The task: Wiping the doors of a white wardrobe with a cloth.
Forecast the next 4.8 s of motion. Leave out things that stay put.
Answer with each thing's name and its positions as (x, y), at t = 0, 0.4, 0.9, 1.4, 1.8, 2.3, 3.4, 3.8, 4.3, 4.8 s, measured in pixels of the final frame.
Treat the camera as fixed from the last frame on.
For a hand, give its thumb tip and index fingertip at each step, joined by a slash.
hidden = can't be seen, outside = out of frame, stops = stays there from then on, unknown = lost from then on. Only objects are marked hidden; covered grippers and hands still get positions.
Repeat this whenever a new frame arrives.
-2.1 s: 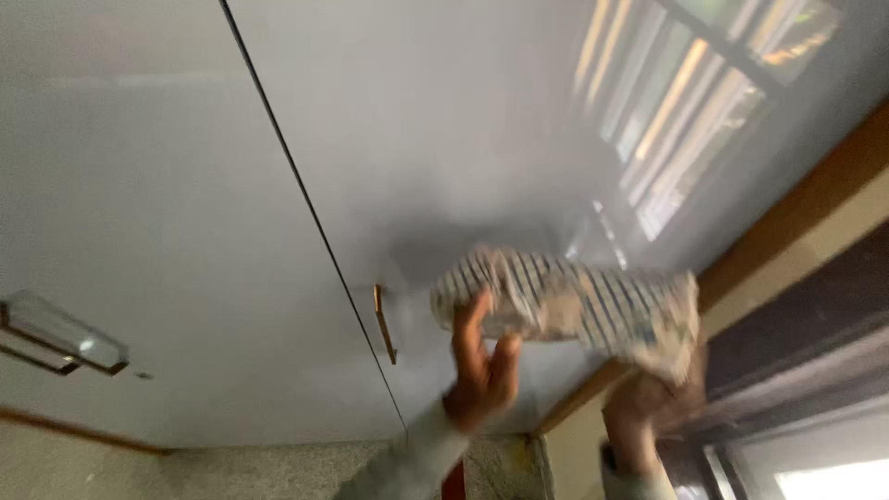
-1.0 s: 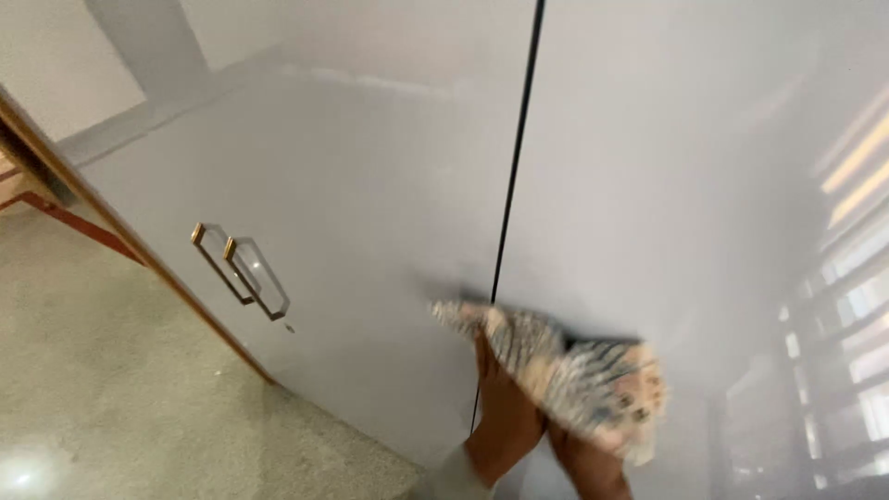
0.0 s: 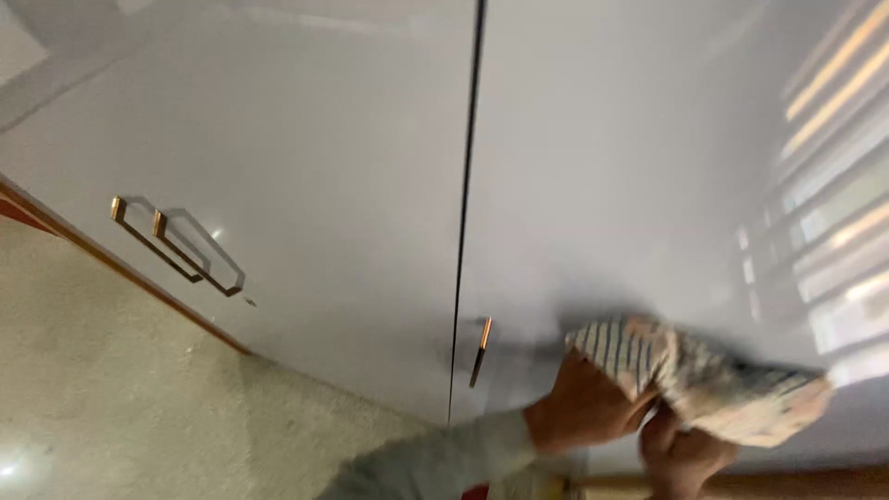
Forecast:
patterned cleaning cloth: (688, 378) (686, 409) (752, 412) (729, 379) (611, 369) (592, 351) (831, 478) (784, 468) (719, 454) (639, 437)
left hand: (670, 392)/(678, 349) (666, 418)/(672, 400) (721, 436)/(746, 410) (653, 399)/(682, 363) (546, 355)/(549, 335) (558, 339)/(539, 308) outside/(820, 462) unknown
right hand: (708, 374)/(727, 391) (691, 420)/(712, 412) (768, 440)/(763, 421) (720, 398)/(760, 390) (678, 387)/(736, 382) (673, 401)/(712, 367) (782, 487)/outside unknown

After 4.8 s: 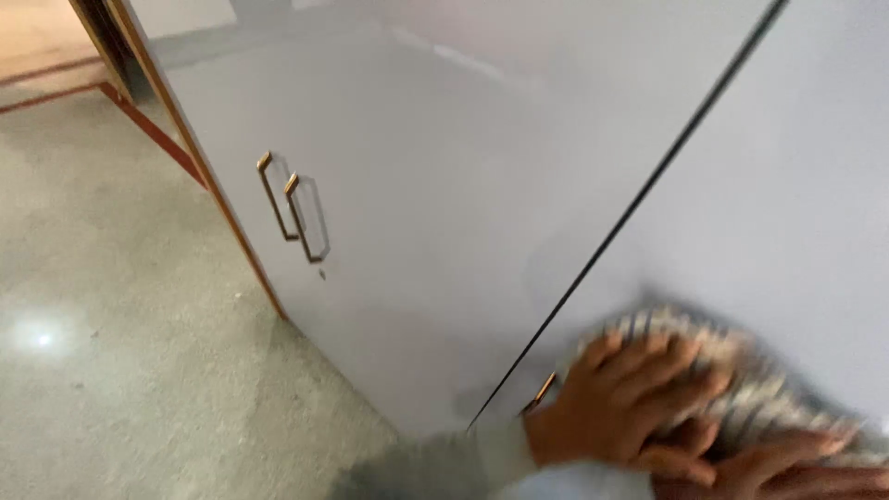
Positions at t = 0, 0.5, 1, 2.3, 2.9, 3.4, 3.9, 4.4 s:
patterned cleaning cloth: (736, 382) (619, 279) (506, 267) (341, 155) (336, 65) (271, 31) (235, 29) (252, 44)
left hand: (706, 482)/(716, 373) (574, 330)/(573, 240) (473, 285)/(475, 219) (340, 168)/(338, 136) (307, 83)/(306, 46) (258, 48)/(246, 7) (221, 29)/outside (250, 64)/(243, 37)
right hand: (721, 351)/(887, 323) (563, 310)/(661, 279) (481, 294)/(528, 265) (311, 187)/(340, 157) (318, 100)/(361, 73) (256, 53)/(291, 23) (219, 58)/(244, 32) (223, 60)/(249, 35)

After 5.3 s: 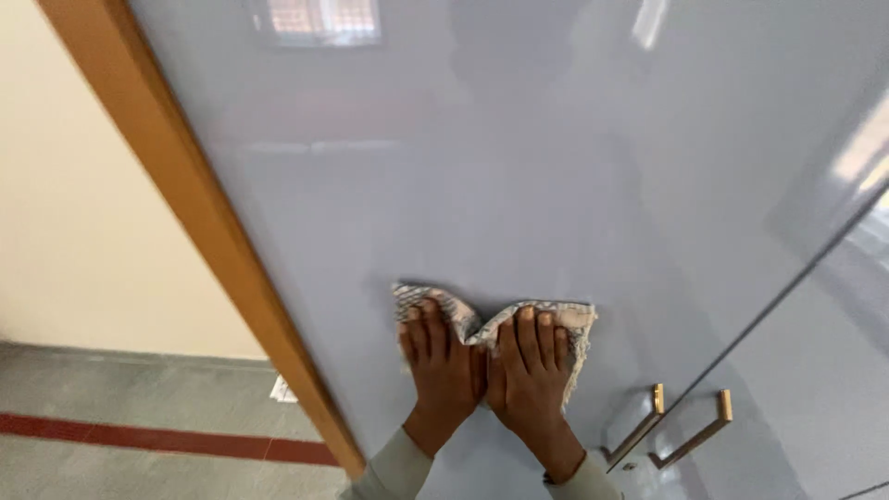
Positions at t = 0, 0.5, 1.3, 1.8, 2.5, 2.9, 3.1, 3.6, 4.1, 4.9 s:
patterned cleaning cloth: (493, 326) (571, 303) (685, 321) (689, 344) (598, 294) (542, 289) (501, 314) (401, 282) (368, 288) (363, 288)
left hand: (478, 340)/(448, 308) (555, 333)/(541, 291) (650, 350)/(670, 318) (644, 375)/(665, 341) (561, 328)/(550, 279) (505, 330)/(495, 286) (468, 337)/(458, 298) (381, 309)/(355, 270) (361, 313)/(326, 273) (350, 324)/(323, 292)
right hand: (497, 353)/(508, 319) (573, 322)/(606, 284) (666, 336)/(732, 298) (680, 354)/(747, 329) (591, 311)/(653, 267) (545, 308)/(591, 261) (490, 345)/(523, 305) (399, 317)/(405, 272) (374, 321)/(382, 274) (344, 341)/(351, 290)

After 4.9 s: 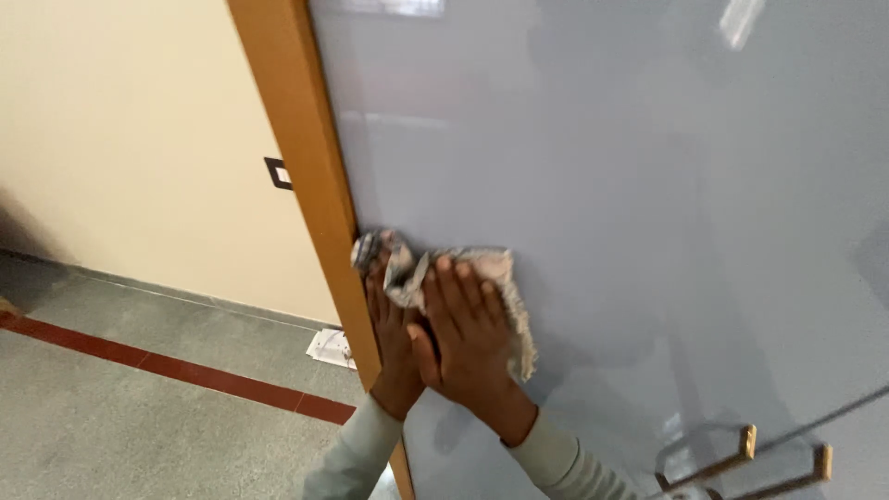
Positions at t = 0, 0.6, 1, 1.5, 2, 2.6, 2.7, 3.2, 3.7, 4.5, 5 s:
patterned cleaning cloth: (438, 278) (442, 293) (438, 277) (447, 317) (487, 339) (592, 315) (602, 316) (621, 346) (637, 325) (627, 332) (613, 340)
left hand: (419, 312)/(396, 277) (443, 328)/(416, 288) (441, 306)/(416, 264) (450, 340)/(426, 304) (486, 348)/(449, 316) (564, 338)/(552, 291) (574, 344)/(562, 299) (587, 358)/(576, 316) (611, 353)/(627, 328) (595, 335)/(601, 323) (576, 336)/(586, 330)
right hand: (417, 330)/(428, 279) (448, 326)/(453, 284) (444, 307)/(447, 261) (449, 347)/(455, 311) (497, 365)/(505, 325) (590, 343)/(606, 300) (595, 344)/(624, 303) (629, 353)/(665, 320) (635, 347)/(666, 315) (657, 345)/(662, 320) (639, 349)/(658, 336)

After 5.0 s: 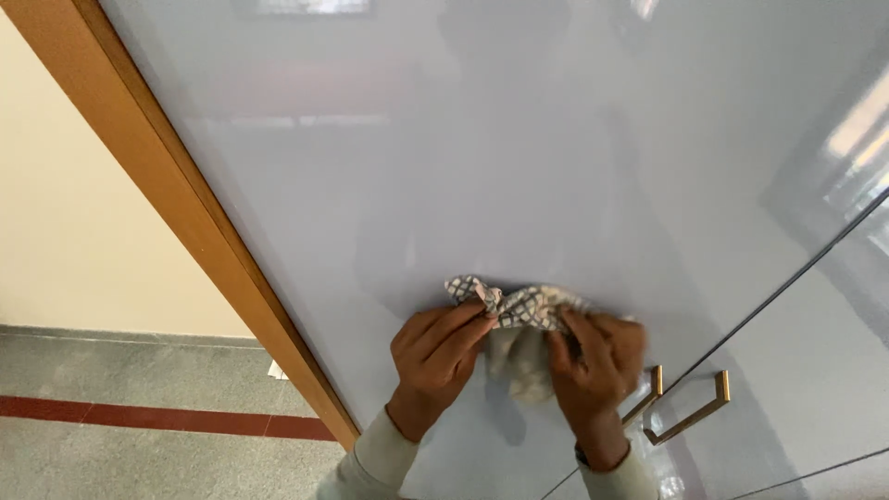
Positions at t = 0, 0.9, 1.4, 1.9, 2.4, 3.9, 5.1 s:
patterned cleaning cloth: (525, 319) (510, 334) (524, 304) (512, 295) (446, 324) (520, 300) (474, 435)
left hand: (487, 320)/(491, 315) (484, 340)/(475, 320) (493, 320)/(490, 305) (486, 325)/(487, 306) (428, 341)/(422, 327) (487, 352)/(486, 307) (471, 402)/(483, 367)
right hand: (556, 324)/(569, 310) (511, 347)/(513, 337) (536, 331)/(545, 327) (536, 306)/(538, 301) (467, 333)/(470, 333) (526, 334)/(550, 294) (495, 396)/(495, 376)

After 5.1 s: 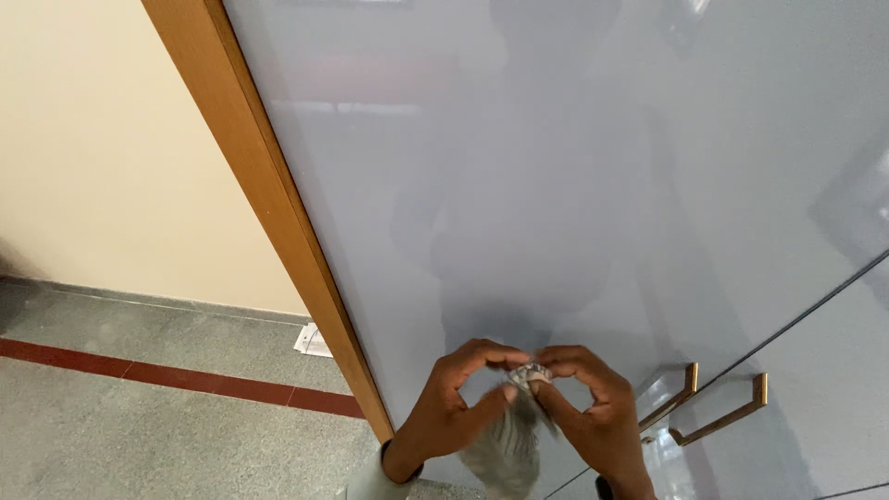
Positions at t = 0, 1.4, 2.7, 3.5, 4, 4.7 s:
patterned cleaning cloth: (511, 424) (584, 400) (534, 368) (524, 293) (515, 289) (511, 294)
left hand: (513, 390)/(527, 357) (503, 384)/(510, 363) (448, 355)/(455, 357) (490, 312)/(478, 280) (497, 315)/(444, 264) (498, 325)/(442, 268)
right hand: (531, 389)/(532, 369) (628, 354)/(614, 352) (632, 377)/(628, 367) (540, 315)/(573, 288) (532, 315)/(588, 273) (510, 328)/(581, 287)

